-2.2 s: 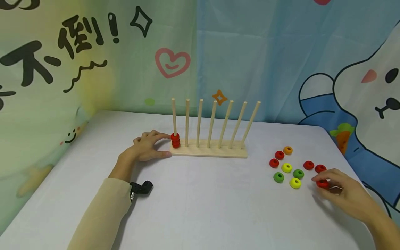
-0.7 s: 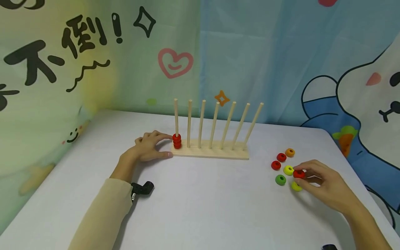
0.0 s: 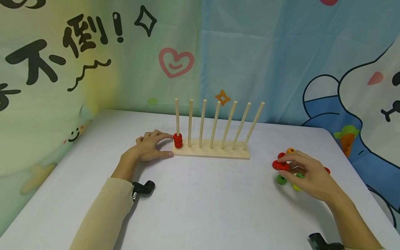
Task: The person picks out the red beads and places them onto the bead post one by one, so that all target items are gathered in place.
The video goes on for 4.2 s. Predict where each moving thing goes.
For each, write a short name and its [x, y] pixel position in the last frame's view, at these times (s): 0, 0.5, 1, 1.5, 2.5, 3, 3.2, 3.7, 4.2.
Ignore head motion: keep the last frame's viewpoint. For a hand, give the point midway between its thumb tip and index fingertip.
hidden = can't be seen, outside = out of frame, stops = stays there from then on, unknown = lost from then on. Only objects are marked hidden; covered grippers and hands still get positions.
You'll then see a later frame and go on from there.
red wooden bead: [283, 167] [270, 162] [260, 161] [249, 158] [231, 152] [223, 148] [219, 145] [210, 142] [205, 138]
right hand: [281, 168] [268, 164] [260, 162] [248, 159] [230, 153] [223, 149] [219, 146] [209, 143] [205, 139]

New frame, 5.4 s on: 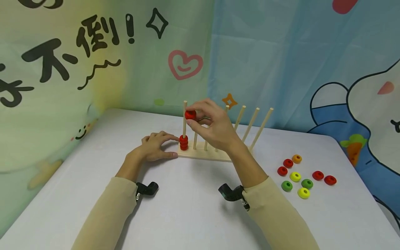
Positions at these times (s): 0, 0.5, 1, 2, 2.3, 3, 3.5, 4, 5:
red wooden bead: [191, 115] [189, 108] [189, 102] [184, 134] stops
right hand: [192, 117] [190, 111] [191, 105] [187, 104] [188, 108] [196, 126] [204, 135] [218, 141] [245, 150]

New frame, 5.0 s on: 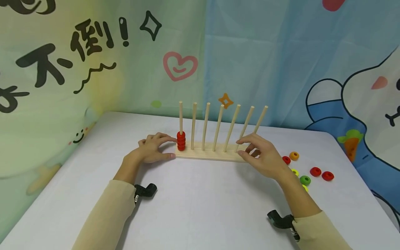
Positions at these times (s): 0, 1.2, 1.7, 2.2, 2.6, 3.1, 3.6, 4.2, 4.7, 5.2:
red wooden bead: [279, 168] [279, 168] [279, 168] [279, 168] [279, 168] [282, 165] [281, 160] [275, 160] [269, 158] [262, 155]
right hand: [242, 148] [270, 154] [283, 157] [282, 163] [281, 168] [281, 165] [279, 161] [274, 160] [268, 158] [262, 156]

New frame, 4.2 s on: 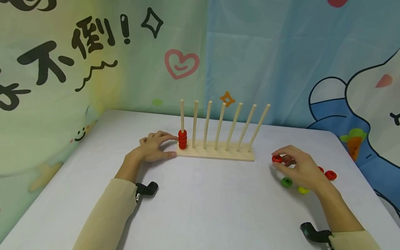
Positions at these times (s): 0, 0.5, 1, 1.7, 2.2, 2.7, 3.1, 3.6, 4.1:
red wooden bead: [277, 159] [271, 157] [264, 154] [256, 153] [250, 149] [243, 147] [236, 148] [229, 145] [221, 139]
right hand: [276, 159] [269, 157] [264, 155] [257, 154] [250, 150] [244, 148] [236, 149] [230, 147] [222, 141]

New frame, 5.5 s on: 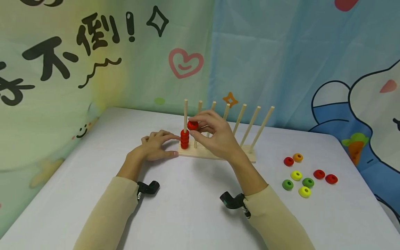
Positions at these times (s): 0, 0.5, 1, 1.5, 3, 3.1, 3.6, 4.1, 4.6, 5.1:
red wooden bead: [193, 125] [188, 114] [187, 102] [189, 99] [184, 128] stops
right hand: [196, 128] [191, 116] [189, 104] [191, 101] [195, 114] [196, 116] [202, 128] [211, 136] [220, 143] [228, 148]

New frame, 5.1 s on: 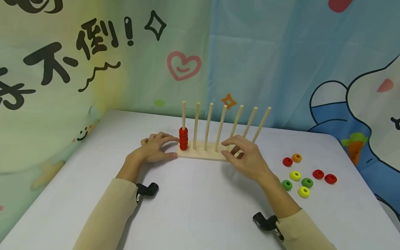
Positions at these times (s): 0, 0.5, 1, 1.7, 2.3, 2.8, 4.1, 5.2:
red wooden bead: [288, 162] [288, 162] [288, 162] [288, 162] [288, 162] [288, 162] [287, 159] [281, 149]
right hand: [227, 149] [241, 151] [254, 152] [271, 152] [281, 152] [287, 154] [284, 157] [278, 148]

